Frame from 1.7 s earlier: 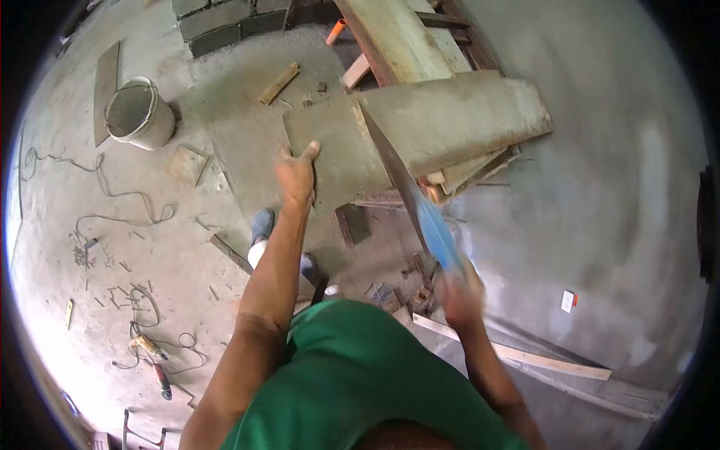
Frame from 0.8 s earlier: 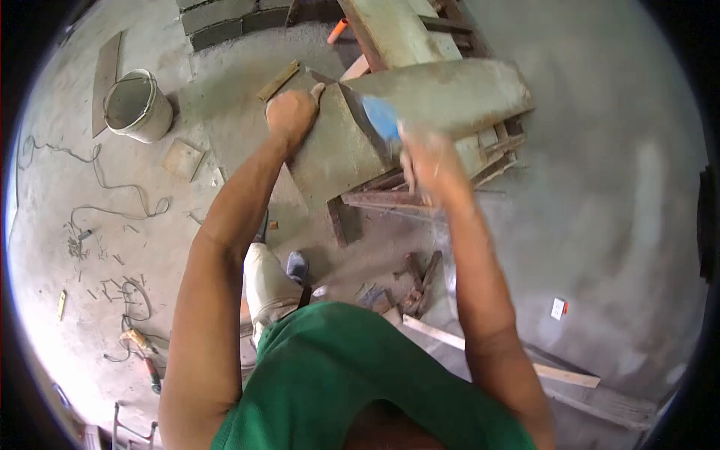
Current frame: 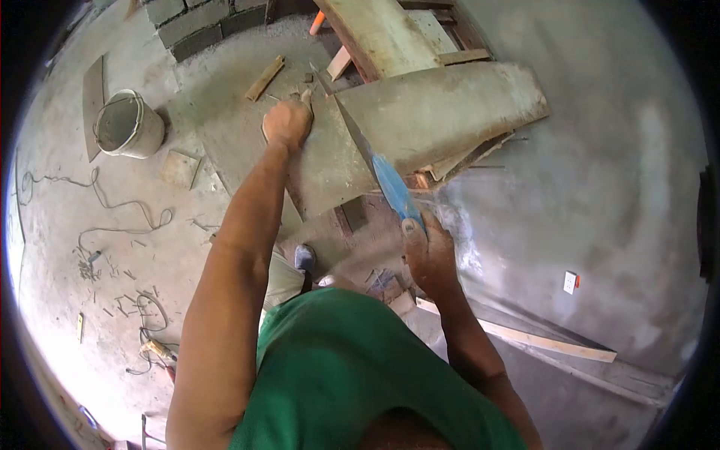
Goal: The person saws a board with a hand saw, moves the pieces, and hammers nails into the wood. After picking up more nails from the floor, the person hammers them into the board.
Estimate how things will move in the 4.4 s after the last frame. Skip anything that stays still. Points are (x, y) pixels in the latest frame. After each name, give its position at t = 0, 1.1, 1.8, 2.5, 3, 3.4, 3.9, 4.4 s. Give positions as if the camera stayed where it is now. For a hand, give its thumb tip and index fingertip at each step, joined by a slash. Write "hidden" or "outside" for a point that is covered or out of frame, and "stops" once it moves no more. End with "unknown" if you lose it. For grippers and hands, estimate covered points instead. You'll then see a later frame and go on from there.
hand saw with blue handle: (376, 163) (335, 95) (357, 140) (408, 221) (350, 116) (358, 140) (359, 67) (325, 63)
long gray plywood board: (416, 118) (409, 119) (413, 124) (410, 127) (413, 121) (422, 121) (429, 60) (467, 71)
left hand: (307, 92)/(295, 110) (315, 86)/(300, 105) (318, 93)/(303, 111) (314, 94)/(301, 108) (314, 81)/(296, 98) (329, 128)/(303, 112) (324, 30)/(297, 9) (344, 23)/(323, 2)
right hand: (409, 222)/(410, 206) (363, 129)/(364, 129) (392, 202)/(396, 185) (433, 280)/(435, 259) (375, 157)/(381, 150) (382, 195)/(394, 170) (363, 132)/(374, 119) (329, 129)/(339, 122)

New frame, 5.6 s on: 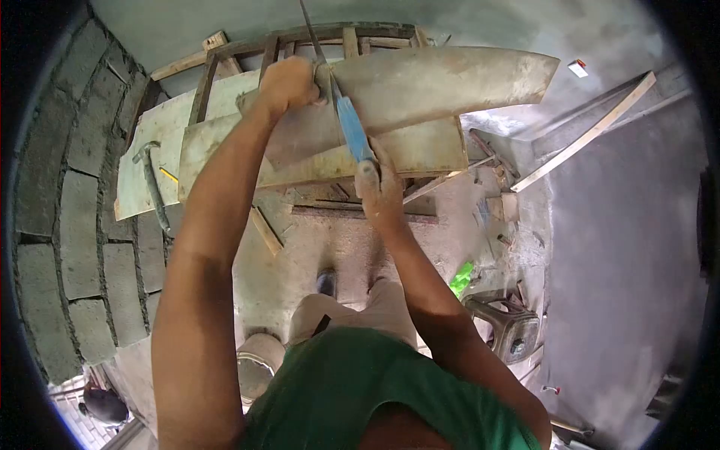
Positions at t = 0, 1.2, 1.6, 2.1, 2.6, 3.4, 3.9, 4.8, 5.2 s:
hand saw with blue handle: (342, 103) (379, 220) (352, 144) (352, 158) (359, 164) (361, 163) (361, 176) (388, 256) (355, 168)
long gray plywood board: (411, 90) (399, 94) (401, 97) (409, 98) (391, 113) (399, 106) (429, 120) (421, 118) (422, 121)
left hand: (314, 93)/(304, 82) (319, 90)/(302, 71) (322, 98)/(299, 81) (347, 83)/(320, 63) (364, 90)/(333, 69) (349, 78)/(323, 62) (362, 113)/(343, 81) (358, 108)/(335, 79) (353, 127)/(325, 99)
right hand: (357, 162)/(363, 151) (395, 281)/(403, 256) (370, 196)/(375, 179) (360, 211)/(372, 191) (374, 221)/(383, 198) (375, 213)/(386, 192) (363, 237)/(378, 213) (399, 308)/(410, 284) (366, 220)/(381, 199)

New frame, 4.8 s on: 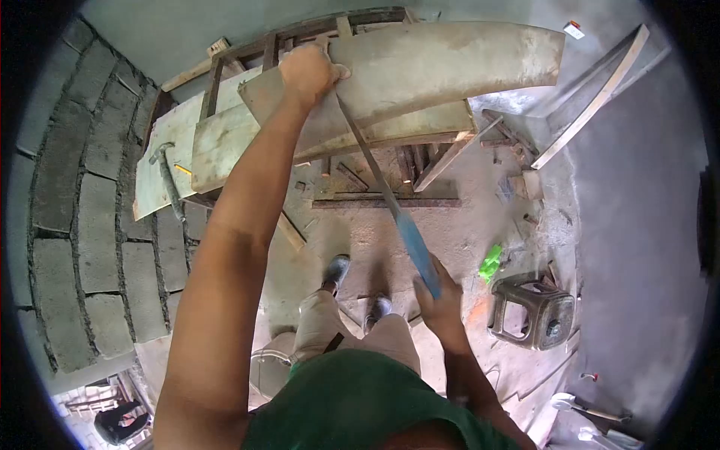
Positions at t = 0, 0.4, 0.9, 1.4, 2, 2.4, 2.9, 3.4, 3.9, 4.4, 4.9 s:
hand saw with blue handle: (393, 204) (350, 121) (343, 126) (334, 103) (339, 115) (376, 171) (351, 129) (336, 107) (344, 126) (391, 201) (344, 122)
long gray plywood board: (411, 70) (413, 74) (402, 58) (403, 59) (398, 61) (390, 59) (391, 63) (391, 62) (398, 63) (390, 66) (400, 68)
left hand: (347, 68)/(323, 47) (346, 88)/(317, 67) (327, 72)/(312, 57) (332, 65)/(320, 51) (331, 71)/(319, 50) (326, 68)/(312, 49) (326, 76)/(306, 61) (326, 78)/(311, 55) (328, 78)/(315, 55) (328, 76)/(314, 55) (331, 77)/(322, 55)
right hand: (411, 262)/(421, 234) (367, 170)/(380, 148) (360, 169)/(372, 148) (341, 146)/(357, 124) (352, 157)/(364, 137) (393, 219)/(400, 193) (370, 171)/(383, 150) (350, 154)/(361, 137) (366, 178)/(376, 157) (413, 252)/(421, 229) (356, 161)/(367, 152)

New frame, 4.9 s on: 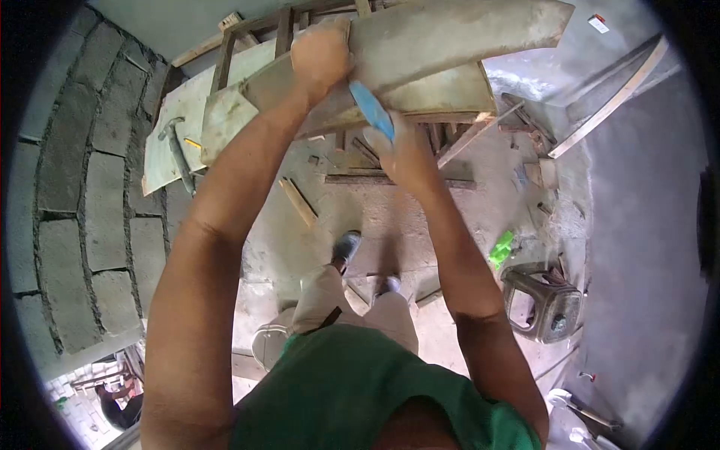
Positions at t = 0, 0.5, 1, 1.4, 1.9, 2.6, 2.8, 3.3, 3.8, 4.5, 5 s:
hand saw with blue handle: (361, 94) (394, 162) (397, 156) (355, 100) (379, 137) (422, 205) (395, 155) (366, 125) (419, 189) (440, 197) (461, 228)
long gray plywood board: (422, 43) (409, 34) (411, 34) (419, 29) (392, 47) (385, 66) (387, 35) (395, 28) (389, 29) (398, 24) (399, 32)
left hand: (348, 48)/(339, 25) (340, 43)/(327, 19) (340, 41)/(326, 19) (342, 43)/(326, 20) (334, 63)/(312, 48) (333, 84)/(316, 67) (322, 53)/(307, 34) (324, 48)/(312, 24) (329, 44)/(312, 27) (327, 17)/(318, 9) (312, 38)/(310, 42)
right hand: (373, 135)/(385, 127) (412, 200)/(420, 178) (412, 200)/(424, 179) (366, 126)/(376, 111) (394, 164)/(404, 139) (436, 227)/(443, 203) (410, 178)/(416, 155) (380, 159)/(387, 137) (414, 216)/(423, 191) (457, 255)/(464, 245) (490, 307)/(478, 311)

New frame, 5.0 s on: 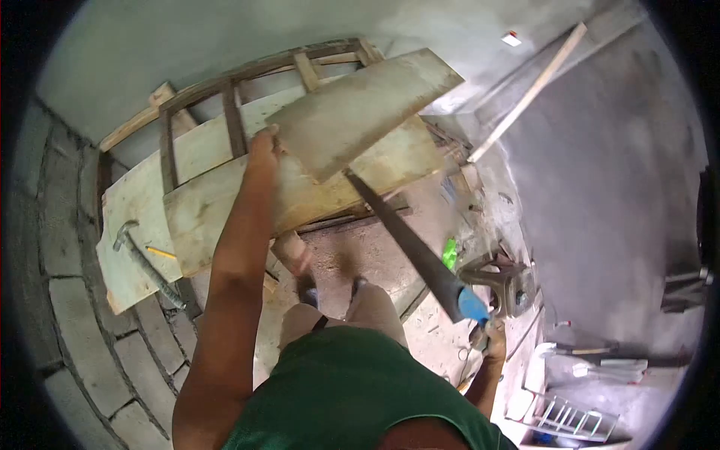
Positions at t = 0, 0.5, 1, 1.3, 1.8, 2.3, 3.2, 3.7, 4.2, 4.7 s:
hand saw with blue handle: (425, 261) (461, 252) (420, 241) stops
long gray plywood board: (362, 111) (391, 99) (364, 89) (317, 86) (244, 121) (276, 107) (307, 104) (322, 101) (317, 104) (324, 103)
left hand: (276, 123)/(272, 126) (330, 153)/(324, 152) (288, 133)/(271, 133) (215, 137)/(210, 136) (150, 193)/(151, 189) (168, 179)/(169, 179) (157, 168)/(142, 171) (282, 72)/(266, 69) (287, 76)/(268, 72) (294, 69)/(276, 68)
right hand: (491, 322)/(481, 326) (477, 258)/(471, 259) (472, 209)/(474, 204) (431, 109)/(433, 95) (328, 133)/(329, 105) (375, 92)/(390, 80) (424, 96)/(425, 93) (413, 135)/(419, 125) (410, 141)/(415, 128) (409, 140)/(414, 128)

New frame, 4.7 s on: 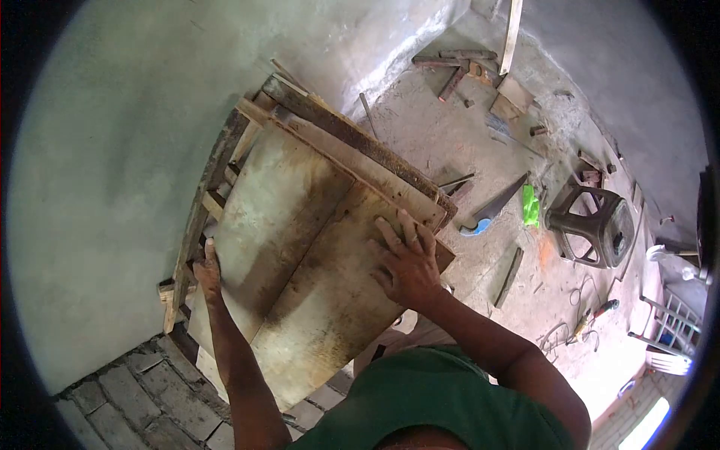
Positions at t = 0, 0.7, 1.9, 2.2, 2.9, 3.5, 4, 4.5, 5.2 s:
long gray plywood board: (272, 223) (275, 221) (256, 279) (256, 279) (250, 260) (237, 297) (245, 273) (245, 278) (240, 284)
claw hammer: (246, 404) (246, 404) (246, 404) (246, 404) (246, 404) (246, 404) (257, 411) (270, 394) (254, 393)
left hand: (210, 238)/(201, 238) (229, 240)/(211, 234) (339, 285)/(308, 264) (340, 285)/(309, 266) (227, 370)/(221, 370) (225, 374)/(227, 373) (227, 391)/(228, 393) (244, 390)/(243, 390) (268, 402)/(271, 405)
right hand: (377, 271)/(374, 244) (378, 278)/(373, 246) (493, 368)/(494, 369) (531, 304)/(528, 302) (427, 212)/(424, 187) (329, 197)/(336, 169) (332, 189)/(347, 160) (348, 183)/(351, 156) (353, 186)/(357, 162)

